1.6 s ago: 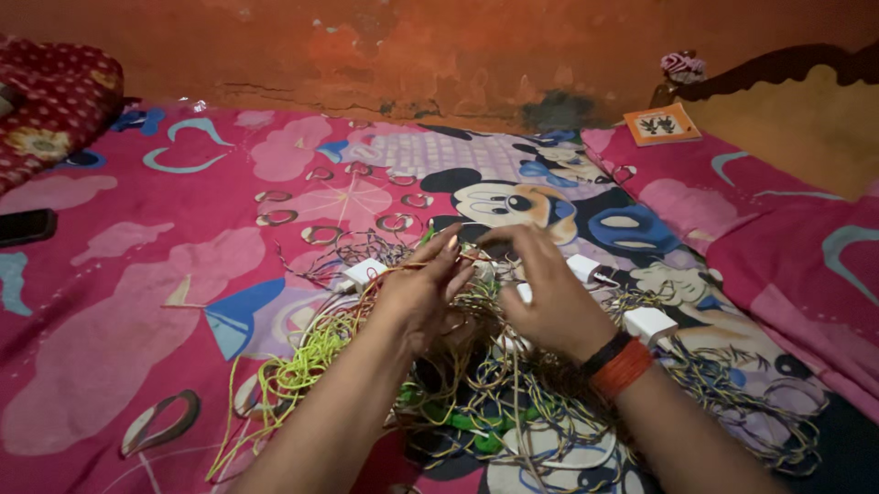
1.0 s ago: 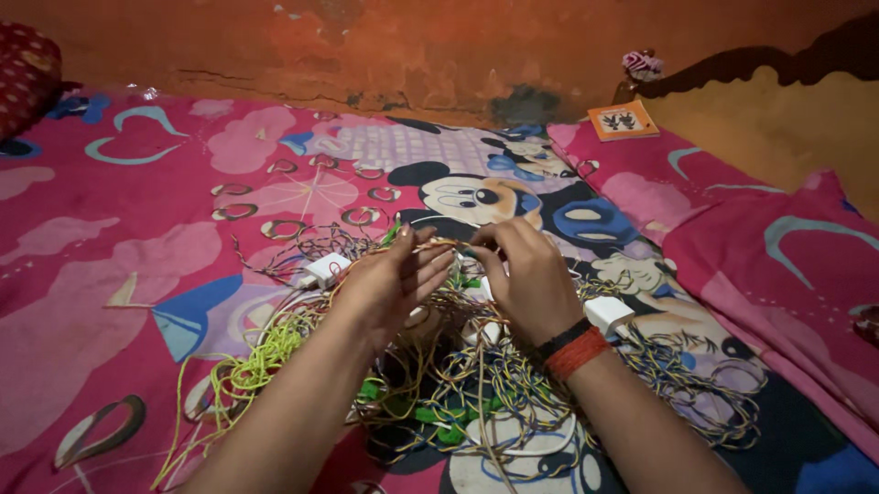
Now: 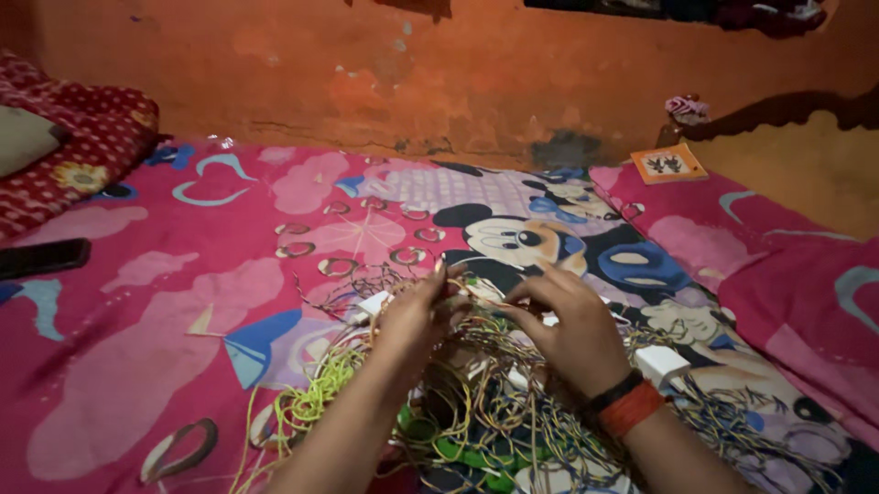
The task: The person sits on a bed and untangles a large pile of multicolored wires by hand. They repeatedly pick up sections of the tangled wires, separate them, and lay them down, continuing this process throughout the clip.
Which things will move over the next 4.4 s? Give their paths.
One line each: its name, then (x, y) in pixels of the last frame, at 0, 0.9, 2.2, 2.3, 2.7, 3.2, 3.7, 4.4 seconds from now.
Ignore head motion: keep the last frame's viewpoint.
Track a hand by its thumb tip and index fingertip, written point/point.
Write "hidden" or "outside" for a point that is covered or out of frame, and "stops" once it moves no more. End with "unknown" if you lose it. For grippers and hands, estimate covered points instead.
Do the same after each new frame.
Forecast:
red and yellow twisted wire: (474, 295) (509, 290) (502, 283) (501, 283) (481, 293) (480, 280) (509, 287) (498, 280)
left hand: (436, 268)/(461, 270) (477, 277)/(512, 282) (474, 277)/(510, 276) (473, 279)/(506, 272) (468, 278)/(487, 249) (462, 274)/(472, 259) (496, 285)/(505, 257) (473, 273)/(481, 257)
right hand: (502, 313)/(514, 303) (542, 290)/(532, 305) (528, 283)/(515, 288) (528, 287)/(516, 291) (502, 315)/(497, 329) (508, 301)/(511, 295) (535, 289)/(533, 300) (540, 289)/(542, 293)

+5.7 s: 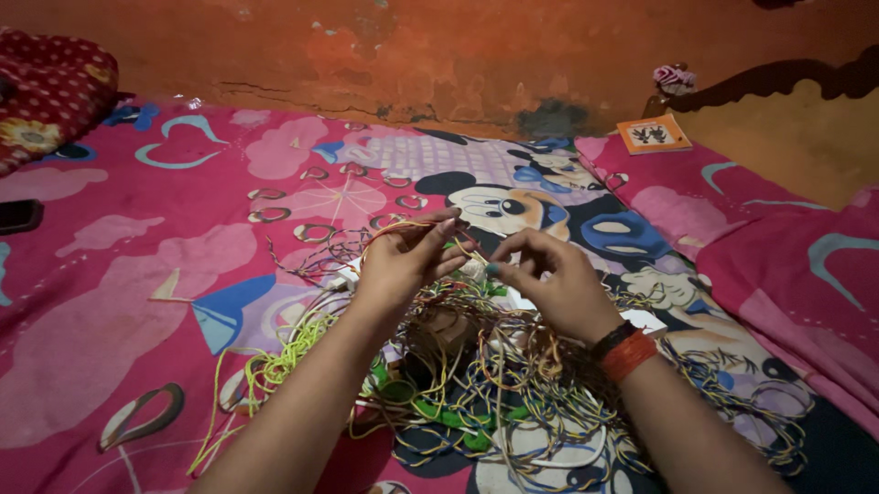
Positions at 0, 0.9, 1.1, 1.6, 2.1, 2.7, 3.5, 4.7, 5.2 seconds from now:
red and yellow twisted wire: (474, 255) (475, 249) (464, 242) (463, 250) (461, 254) (492, 238) (425, 230) (469, 241) (491, 258)
left hand: (443, 226)/(456, 215) (455, 237)/(467, 219) (442, 228)/(452, 210) (439, 224)/(453, 213) (450, 231)/(456, 234) (462, 230)/(470, 200) (438, 229)/(445, 218) (422, 211)/(443, 214) (471, 246)/(500, 252)
right hand: (498, 271)/(498, 264) (499, 259)/(486, 271) (483, 272)/(482, 253) (480, 280)/(482, 266) (481, 279)/(479, 254) (518, 239)/(508, 266) (600, 186)/(549, 170) (495, 266)/(500, 254) (515, 262)/(505, 254)

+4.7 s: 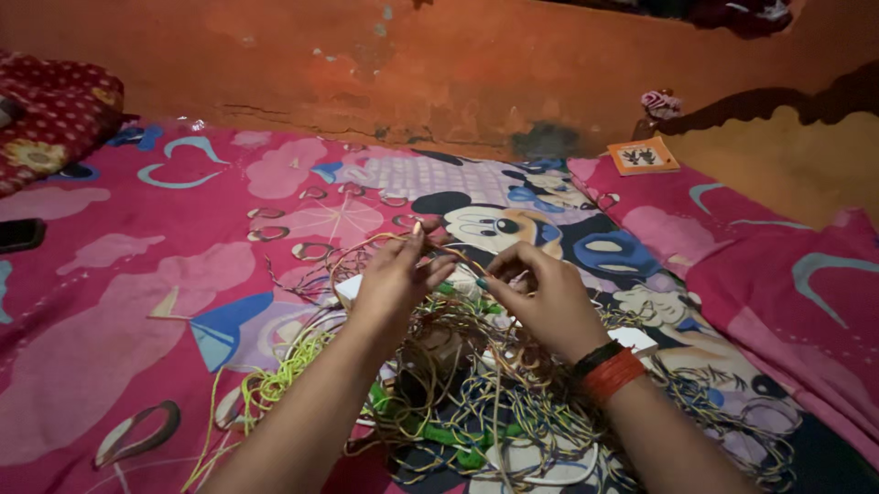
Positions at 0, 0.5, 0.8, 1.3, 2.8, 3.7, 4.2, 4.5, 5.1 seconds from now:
red and yellow twisted wire: (464, 259) (485, 276) (485, 275) (481, 263) (493, 275) (489, 293) (490, 271) (502, 248) (534, 211)
left hand: (418, 230)/(439, 232) (466, 264)/(494, 269) (476, 268)/(499, 252) (452, 237)/(473, 224) (451, 247)/(480, 253) (456, 273)/(441, 238) (465, 251)/(466, 222) (468, 227)/(476, 218) (497, 188)/(504, 179)
right hand: (489, 284)/(494, 272) (509, 280)/(499, 272) (499, 274)/(496, 294) (475, 293)/(494, 265) (515, 288)/(521, 283) (512, 305)/(523, 316) (505, 307)/(502, 313) (526, 274)/(539, 264) (557, 234)/(551, 235)

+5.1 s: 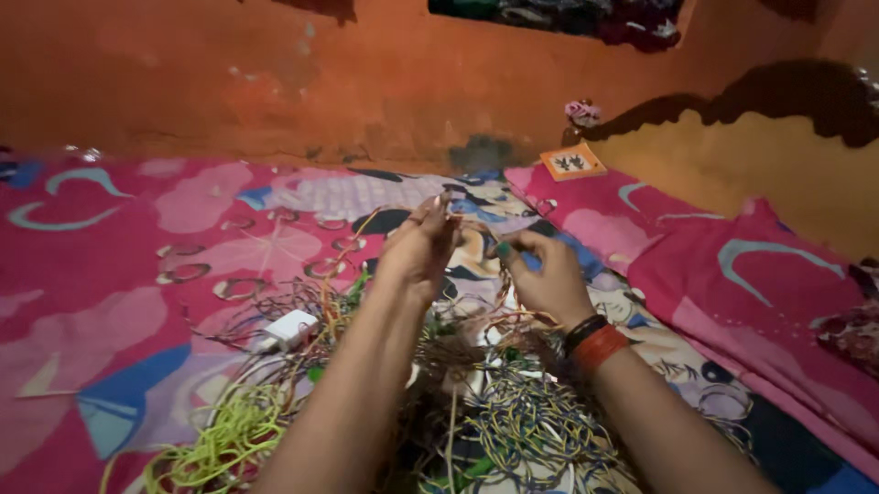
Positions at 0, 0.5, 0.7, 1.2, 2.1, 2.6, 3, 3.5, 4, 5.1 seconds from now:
red and yellow twisted wire: (478, 226) (478, 248) (483, 234) (423, 244) (470, 251) (487, 300) (477, 296) (480, 276) (472, 300) (526, 303)
left hand: (436, 205)/(443, 195) (423, 217)/(421, 185) (401, 225)/(390, 196) (327, 229)/(308, 208) (428, 216)/(420, 197) (464, 254)/(488, 266) (454, 282)/(462, 267) (454, 280)/(456, 248) (440, 267)/(447, 238) (487, 308)/(493, 266)
right hand: (505, 249)/(498, 252) (557, 236)/(490, 260) (603, 223)/(522, 229) (609, 282)/(603, 268) (484, 302)/(504, 281) (496, 306)/(503, 302) (502, 313)/(499, 304) (497, 290)/(492, 279) (483, 323)/(482, 306) (564, 316)/(570, 307)

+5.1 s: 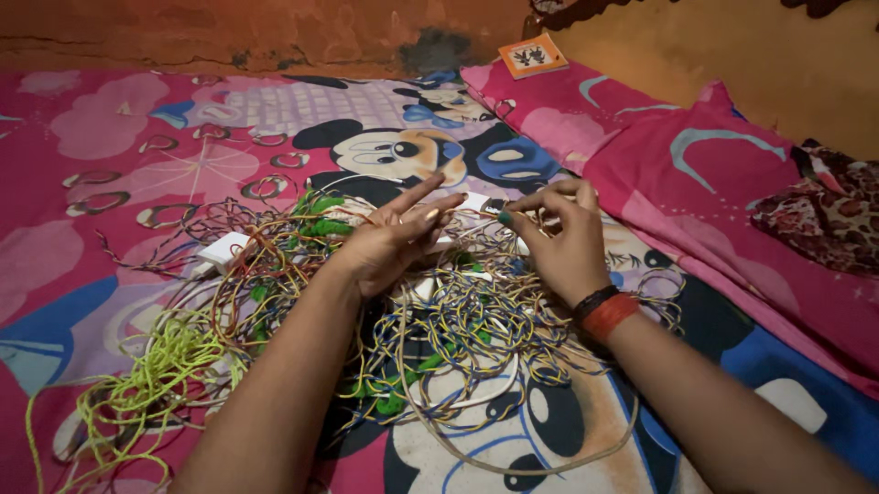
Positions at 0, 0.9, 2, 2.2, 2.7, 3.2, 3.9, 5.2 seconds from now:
red and yellow twisted wire: (474, 211) (465, 222) (497, 222) (499, 218) (486, 213) (483, 207) (506, 215) (486, 224)
left hand: (434, 219)/(440, 177) (437, 211)/(442, 183) (457, 243)/(478, 210) (496, 243)/(495, 175) (492, 221)/(488, 223) (465, 195)/(470, 212) (473, 249)/(484, 217) (474, 237)/(466, 228)
right hand: (511, 221)/(518, 212) (490, 230)/(477, 245) (524, 208)/(508, 224) (526, 204)/(511, 225) (503, 221)/(499, 191) (505, 216)/(509, 192) (527, 210)/(514, 230) (524, 213)/(532, 219)

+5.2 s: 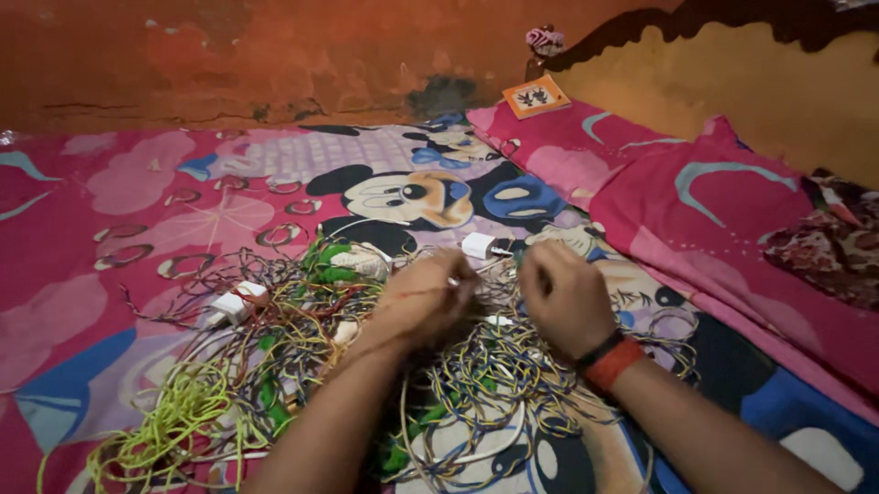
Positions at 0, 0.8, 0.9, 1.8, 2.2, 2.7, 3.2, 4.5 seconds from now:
red and yellow twisted wire: (488, 274) (487, 270) (488, 272) (483, 260) (488, 266) (493, 272) (464, 282) (460, 269)
left hand: (477, 288)/(469, 279) (463, 266)/(451, 267) (466, 267)/(453, 272) (447, 251)/(443, 245) (465, 264)/(463, 259) (475, 277)/(473, 274) (441, 274)/(450, 263) (420, 208)/(432, 196)
right hand: (525, 264)/(533, 270) (514, 284)/(520, 275) (519, 279)/(526, 269) (505, 275)/(510, 249) (517, 281)/(515, 268) (524, 271)/(521, 262) (488, 283)/(479, 302) (499, 292)/(489, 284)

